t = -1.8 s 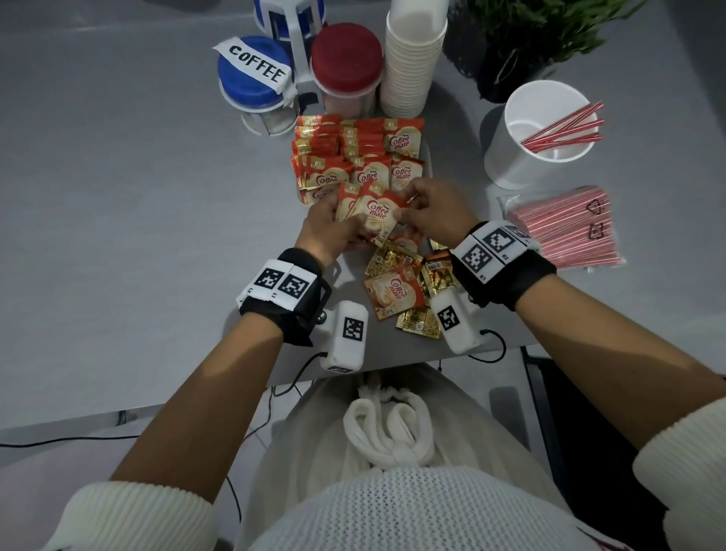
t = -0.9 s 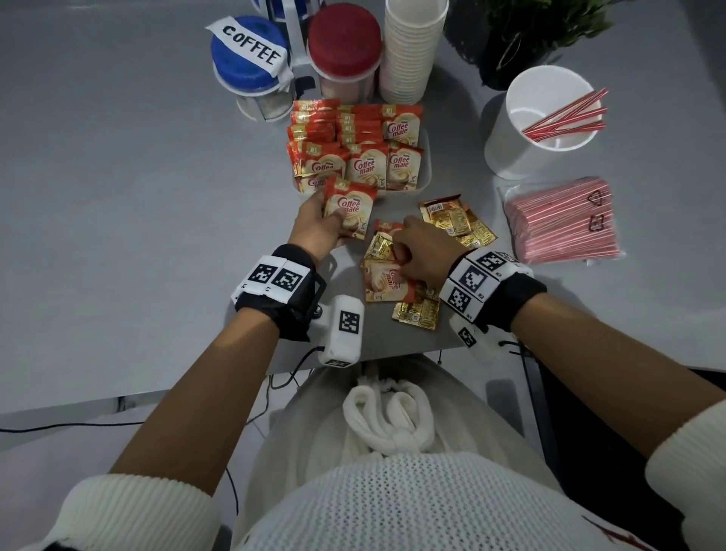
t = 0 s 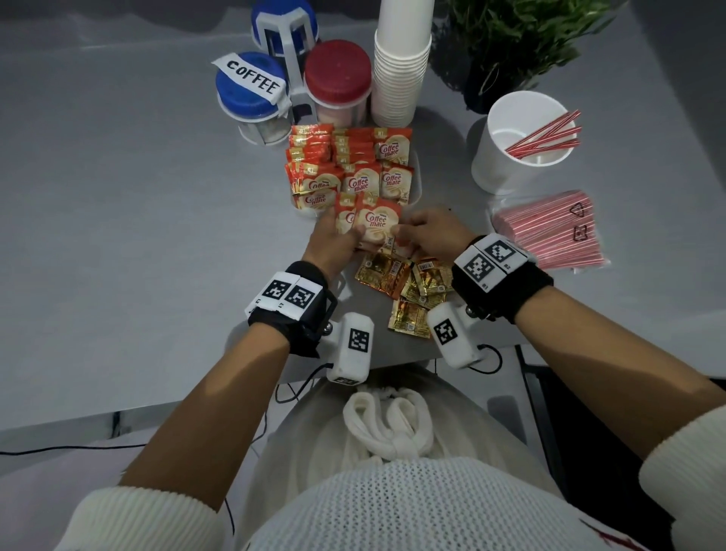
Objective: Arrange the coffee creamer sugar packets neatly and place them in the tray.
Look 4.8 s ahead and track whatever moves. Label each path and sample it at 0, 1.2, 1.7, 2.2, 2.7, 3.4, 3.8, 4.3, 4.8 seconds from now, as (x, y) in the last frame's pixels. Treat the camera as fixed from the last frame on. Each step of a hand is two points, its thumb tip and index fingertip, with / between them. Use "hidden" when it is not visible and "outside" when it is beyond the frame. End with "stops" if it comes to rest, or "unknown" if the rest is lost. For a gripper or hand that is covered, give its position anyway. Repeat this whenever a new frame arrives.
orange and gold creamer packet: (379, 222) (392, 180) (388, 187) (387, 188) (391, 181) hidden hidden hidden hidden
left hand: (362, 227)/(354, 210) (366, 190)/(364, 138) (361, 189)/(363, 145) (359, 192)/(360, 146) (361, 196)/(362, 148) (354, 216)/(353, 166) (354, 226)/(353, 172) (365, 200)/(372, 135) (365, 200)/(378, 133)
right hand: (393, 229)/(393, 233) (407, 182)/(405, 150) (396, 187)/(390, 159) (391, 199)/(392, 162) (398, 177)/(400, 155) (402, 175)/(399, 141) (397, 171)/(398, 114) (389, 176)/(393, 119) (391, 190)/(399, 120)

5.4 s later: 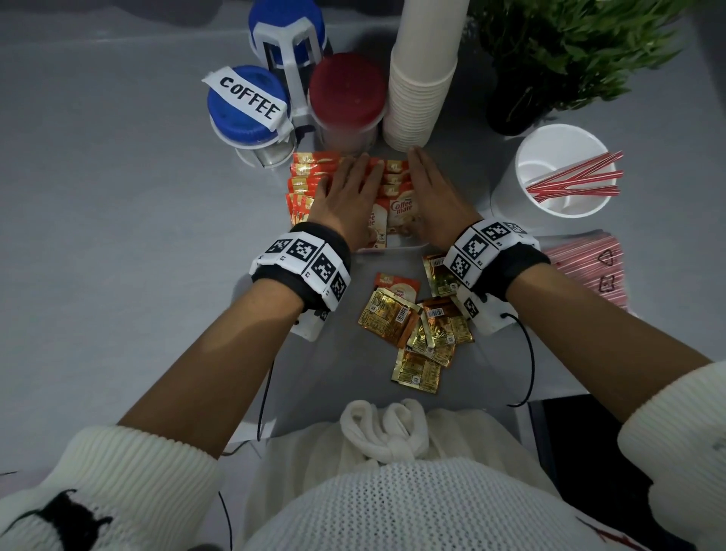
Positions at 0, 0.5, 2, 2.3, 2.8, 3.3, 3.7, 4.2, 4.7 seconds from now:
orange and gold creamer packet: (387, 315) (387, 315) (374, 268) (372, 250) (348, 268) (343, 267) (402, 253) hidden hidden
orange and gold creamer packet: (397, 286) (397, 286) (397, 286) (397, 286) (391, 287) (406, 250) (419, 240) (377, 237) (371, 240)
left hand: (373, 233)/(377, 157) (379, 236)/(377, 224) (365, 252)/(369, 263) (380, 254)/(379, 244) (346, 266)/(352, 255) (334, 273)/(345, 252) (417, 254)/(423, 244) (379, 253)/(382, 238) (372, 253)/(372, 240)
right hand: (402, 228)/(414, 151) (402, 263)/(408, 250) (388, 277)/(391, 248) (395, 253)/(383, 252) (395, 310)/(410, 266) (411, 267)/(407, 253) (438, 250)/(451, 243) (420, 284)/(456, 248) (457, 263)/(462, 242)

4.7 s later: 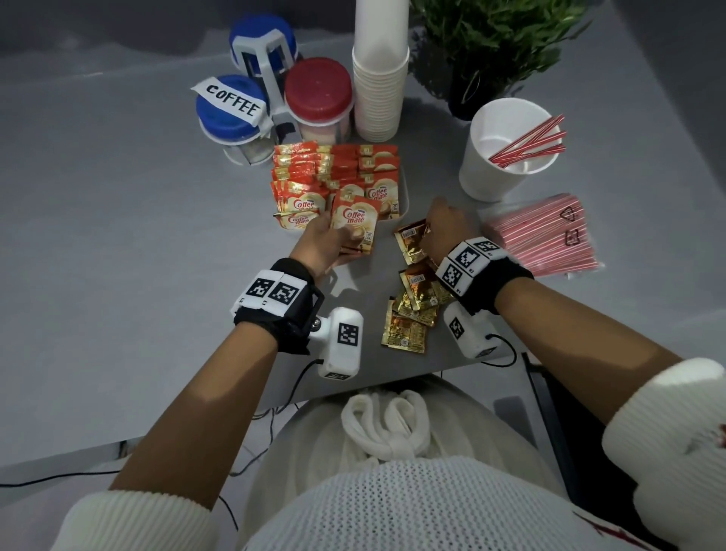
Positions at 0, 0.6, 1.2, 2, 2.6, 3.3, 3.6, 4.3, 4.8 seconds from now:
orange and gold creamer packet: (354, 224) (355, 226) (373, 232) (350, 192) (341, 188) hidden hidden hidden hidden
orange and gold creamer packet: (413, 241) (421, 240) (379, 208) (386, 188) (376, 190) (373, 176) (378, 182) (378, 184) hidden
left hand: (352, 227)/(353, 218) (355, 229)/(357, 219) (370, 221)/(381, 208) (371, 189)/(362, 172) (345, 177)/(354, 167) (370, 163)/(364, 148) (354, 189)/(354, 183) (353, 218)/(361, 219) (360, 216)/(368, 210)
right hand: (432, 232)/(435, 214) (423, 235)/(433, 216) (402, 198)/(396, 189) (391, 195)/(399, 195) (387, 194)/(395, 193) (378, 172)/(382, 158) (391, 175)/(397, 161) (387, 191)/(388, 173) (386, 197)/(380, 150)

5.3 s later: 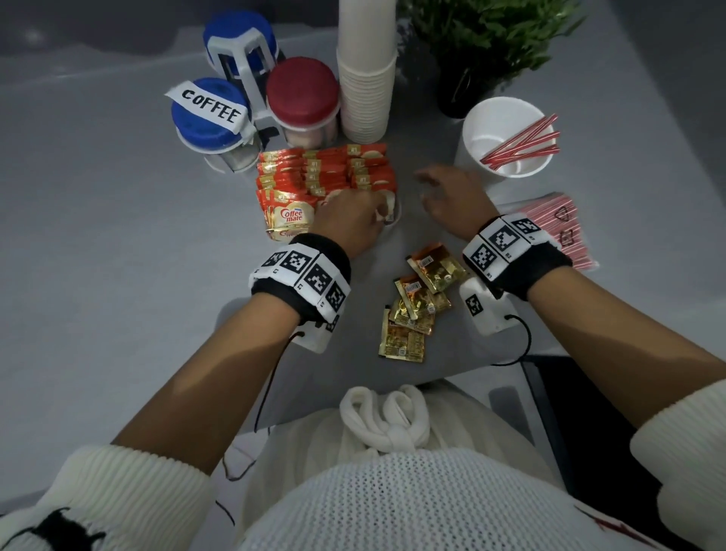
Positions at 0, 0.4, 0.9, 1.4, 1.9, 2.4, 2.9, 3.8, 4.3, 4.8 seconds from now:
orange and gold creamer packet: (437, 267) (425, 264) (416, 232) (392, 241) (391, 255) (370, 254) (367, 232) hidden hidden hidden
orange and gold creamer packet: (419, 295) (419, 295) (419, 295) (419, 295) (417, 292) (419, 232) (394, 242) (380, 195) (375, 203) (370, 205)
left hand: (378, 217)/(383, 207) (396, 273)/(397, 265) (384, 211)/(390, 239) (387, 237)/(384, 234) (388, 251)/(391, 242) (365, 248)/(371, 240) (381, 242)/(379, 225) (359, 198)/(354, 183) (348, 210)/(348, 208) (339, 211)/(340, 203)
right hand: (422, 195)/(414, 173) (429, 278)/(431, 242) (420, 234)/(413, 223) (422, 224)/(413, 212) (412, 294)/(435, 265) (427, 228)/(431, 222) (428, 250)/(408, 246) (398, 185)/(405, 177) (387, 204)/(380, 194) (383, 199)/(373, 187)

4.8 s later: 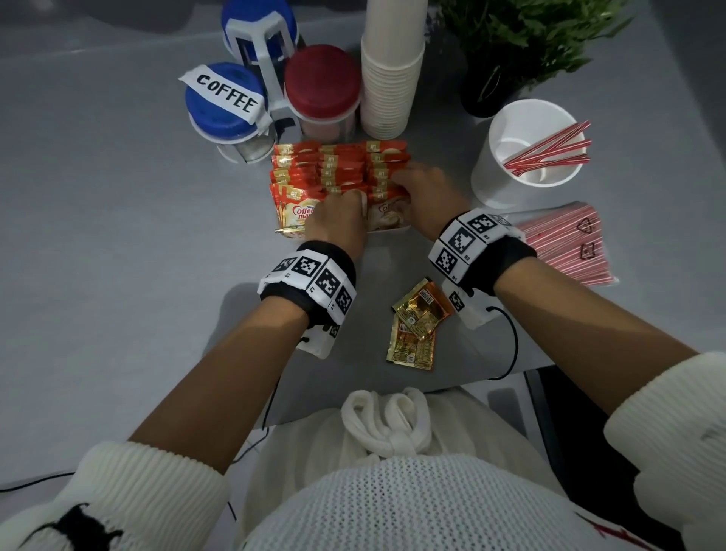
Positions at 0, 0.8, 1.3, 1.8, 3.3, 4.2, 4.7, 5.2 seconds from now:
orange and gold creamer packet: (423, 308) (423, 308) (419, 311) (417, 300) (383, 203) (393, 202) (387, 213) hidden
left hand: (355, 210)/(356, 202) (362, 202)/(366, 166) (394, 304)/(386, 288) (386, 288)/(384, 290) (294, 220)/(293, 201) (346, 210)/(343, 204) (334, 210)/(330, 191) (343, 205)/(345, 187)
right hand: (401, 200)/(391, 187) (415, 200)/(415, 148) (410, 323)/(429, 279) (419, 303)/(433, 301) (385, 207)/(387, 187) (403, 202)/(404, 177) (393, 215)/(394, 191) (396, 188)/(389, 173)

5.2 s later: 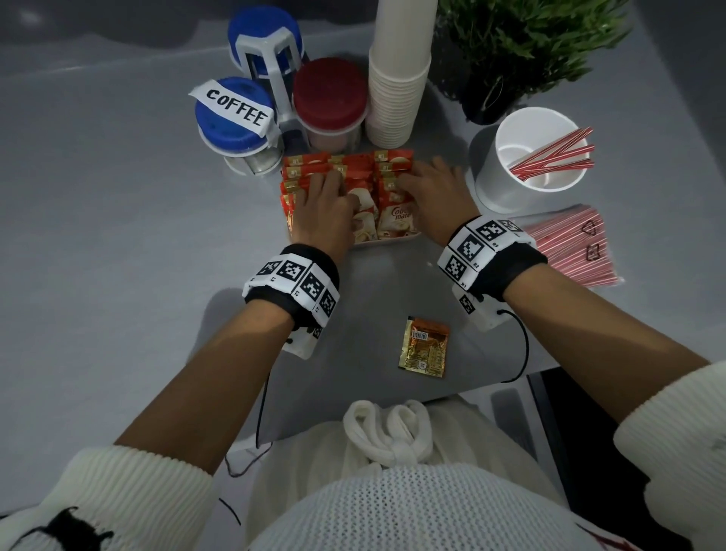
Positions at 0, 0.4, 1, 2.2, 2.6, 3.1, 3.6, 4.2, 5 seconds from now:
left hand: (353, 214)/(354, 196) (355, 218)/(355, 200) (356, 218)/(353, 201) (346, 246)/(346, 220) (353, 223)/(362, 186) (365, 219)/(355, 173) (305, 217)/(299, 204) (302, 218)/(296, 191) (417, 343)/(416, 300)
right hand: (406, 196)/(397, 182) (359, 188)/(349, 175) (367, 199)/(354, 198) (398, 215)/(390, 205) (400, 206)/(388, 170) (393, 220)/(390, 164) (346, 222)/(343, 188) (358, 204)/(363, 181) (437, 349)/(442, 305)

